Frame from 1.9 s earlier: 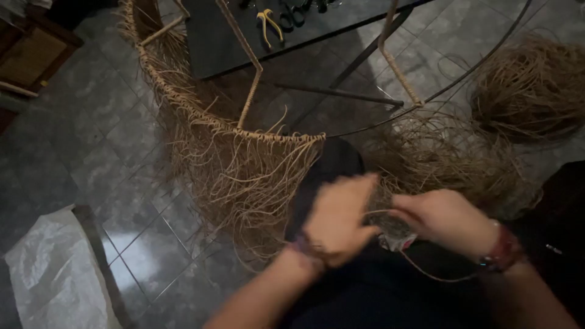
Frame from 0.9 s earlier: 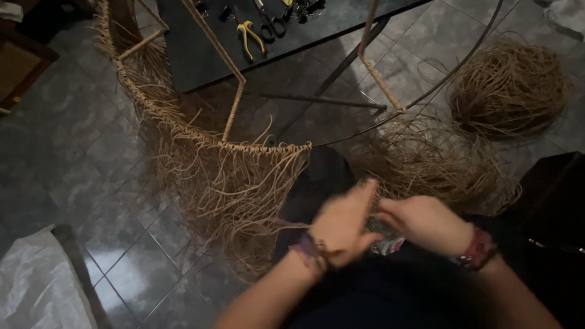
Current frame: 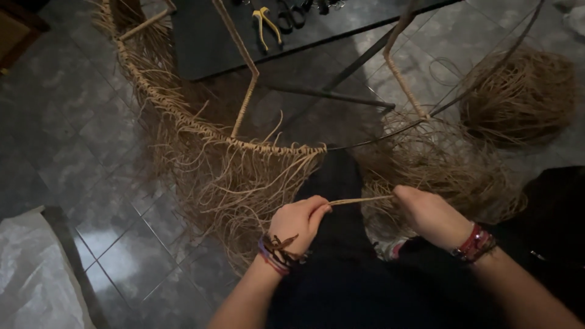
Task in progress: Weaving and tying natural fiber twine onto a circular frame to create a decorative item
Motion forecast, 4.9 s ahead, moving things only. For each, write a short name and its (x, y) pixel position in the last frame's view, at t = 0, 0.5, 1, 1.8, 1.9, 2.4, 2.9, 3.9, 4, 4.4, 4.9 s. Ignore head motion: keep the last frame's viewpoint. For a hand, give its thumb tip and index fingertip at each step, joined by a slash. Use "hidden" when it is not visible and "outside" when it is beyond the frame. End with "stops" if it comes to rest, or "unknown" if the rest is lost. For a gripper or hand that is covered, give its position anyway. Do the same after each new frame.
tan twine strand: (360, 200) (341, 168) (342, 149) (361, 177) (357, 173) (357, 165) (361, 172) (357, 193) (358, 188) (362, 211) (351, 190)
left hand: (329, 205)/(331, 206) (352, 198)/(364, 185) (352, 194)/(353, 180) (369, 199)/(363, 199) (367, 217)/(364, 216) (360, 146)/(351, 139) (367, 205)/(362, 209) (379, 254)/(376, 266) (371, 218)/(379, 229) (368, 192)/(372, 197) (370, 230)/(373, 241)
right hand: (403, 205)/(394, 191) (372, 170)/(364, 162) (365, 144)/(364, 140) (369, 183)/(357, 178) (369, 180)/(350, 183) (368, 159)/(363, 151) (362, 170)/(360, 168) (365, 162)/(360, 166) (365, 160)/(359, 166) (355, 162)/(350, 169) (354, 164)/(343, 171)

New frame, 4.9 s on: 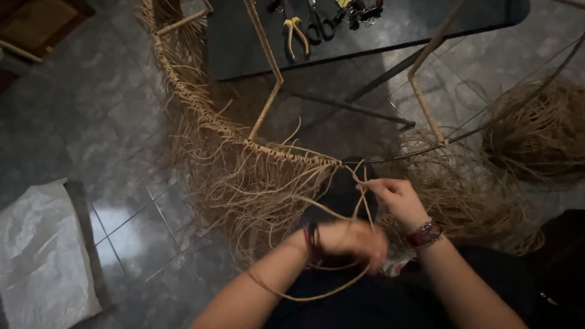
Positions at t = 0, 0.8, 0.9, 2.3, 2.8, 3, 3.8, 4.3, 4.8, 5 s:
tan twine strand: (365, 208) (345, 203) (344, 205) (345, 172) (347, 184) (347, 185) hidden hidden hidden hidden
left hand: (380, 253)/(381, 264) (355, 219)/(353, 227) (350, 229)/(342, 239) (322, 113)/(331, 126) (339, 204)/(357, 204) (336, 201)/(350, 207) (319, 206)/(339, 198) (482, 247)/(499, 245) (485, 234)/(487, 230) (469, 239)/(467, 244)
right hand: (371, 183)/(359, 188) (352, 186)/(342, 184) (355, 188)/(346, 186) (360, 203)/(352, 212) (344, 229)/(345, 243) (339, 241)/(341, 244) (353, 175)/(354, 153) (455, 255)/(462, 248) (524, 265)/(518, 255) (507, 256)/(505, 250)

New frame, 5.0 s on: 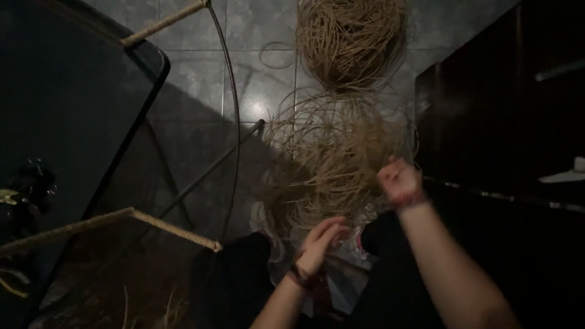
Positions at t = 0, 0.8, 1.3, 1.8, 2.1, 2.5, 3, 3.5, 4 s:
tan twine strand: hidden (379, 278) (330, 258) outside (323, 301) (340, 277) (332, 277) (312, 287) (302, 310)
left hand: (336, 222)/(344, 219) outside (326, 249)/(339, 253) (323, 317)/(328, 287) (291, 229)/(307, 227) (321, 314)/(320, 313) (336, 266)/(336, 253) (279, 233)/(295, 230) outside/(305, 289)
right hand: (398, 161)/(393, 159) (373, 183)/(365, 194) (317, 316)/(316, 272) (361, 223)/(334, 211) (342, 299)/(323, 304) (388, 182)/(365, 171) (359, 245)/(329, 235) (325, 287)/(320, 303) (302, 287)/(303, 303)

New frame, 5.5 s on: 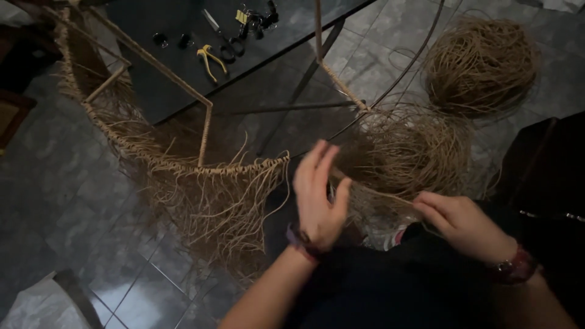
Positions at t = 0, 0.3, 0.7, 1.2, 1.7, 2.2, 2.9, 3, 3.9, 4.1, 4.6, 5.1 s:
tan twine strand: (388, 196) (381, 209) (370, 216) (346, 210) (342, 202) (338, 209) (345, 212) (342, 211) (303, 169) (300, 151) (319, 165) (323, 164)
left hand: (347, 180)/(334, 148) (380, 216)/(367, 177) (374, 228)/(366, 187) (308, 237)/(284, 202) (299, 234)/(281, 197) (304, 236)/(289, 202) (350, 225)/(339, 220) (333, 216)/(328, 219) (319, 194)/(322, 175) (339, 194)/(339, 191) (327, 170)/(323, 174) (323, 165)/(326, 167)
right hand: (415, 209)/(412, 215) (385, 224)/(389, 217) (375, 220)/(377, 218) (407, 203)/(412, 200) (384, 201)/(393, 200) (375, 205)/(383, 208) (351, 222)/(366, 220) (354, 220)/(362, 214) (325, 164)/(323, 162) (306, 146)/(300, 138) (316, 164)/(313, 126) (335, 182)/(327, 165)

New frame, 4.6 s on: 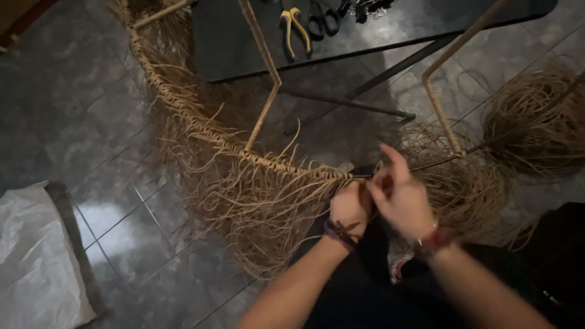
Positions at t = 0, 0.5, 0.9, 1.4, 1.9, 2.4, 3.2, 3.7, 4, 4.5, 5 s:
tan twine strand: (367, 183) (382, 192) (384, 185) (380, 206) (372, 208) (370, 210) (373, 247) (370, 215) (367, 216) (357, 217) (364, 175)
left hand: (370, 188)/(363, 189) (388, 198)/(388, 198) (381, 167)/(372, 157) (380, 232)/(372, 236) (380, 204)/(387, 201) (398, 247)/(406, 259) (389, 233)/(393, 243) (385, 239)/(382, 250) (384, 237)/(385, 255) (371, 215)/(367, 189) (353, 150)/(357, 159)
right hand: (372, 186)/(384, 145) (387, 214)/(383, 191) (388, 190)/(387, 184) (385, 194)/(381, 192) (383, 189)/(379, 192) (381, 190)/(376, 191) (382, 191)/(375, 195) (372, 191)/(367, 189) (370, 193)/(364, 191) (376, 194)/(375, 197) (378, 201)/(368, 204)

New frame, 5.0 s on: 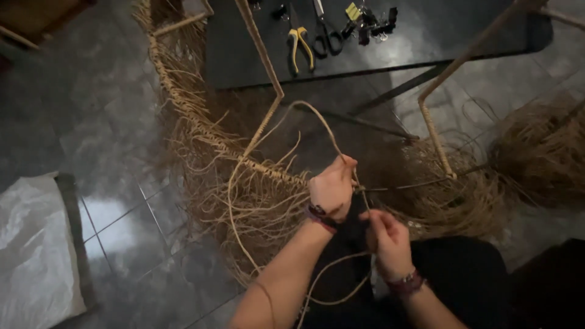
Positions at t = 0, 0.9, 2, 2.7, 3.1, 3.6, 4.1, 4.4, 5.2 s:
tan twine strand: (360, 187) (360, 183) (302, 216) (332, 253) (332, 253) (332, 253) hidden hidden hidden
left hand: (351, 161)/(355, 171) (349, 140)/(357, 142) (265, 227)/(260, 232) (337, 191)/(333, 179) (324, 191)/(321, 182) (325, 197)/(318, 199) (369, 245)/(378, 239) (490, 256)/(500, 247) (478, 199)/(472, 199)
right hand: (373, 215)/(363, 217) (372, 222)/(363, 226) (343, 194)/(363, 196) (347, 192)/(367, 195) (339, 196)/(362, 197) (345, 192)/(349, 182) (371, 235)/(373, 210) (466, 260)/(463, 243) (483, 201)/(463, 202)

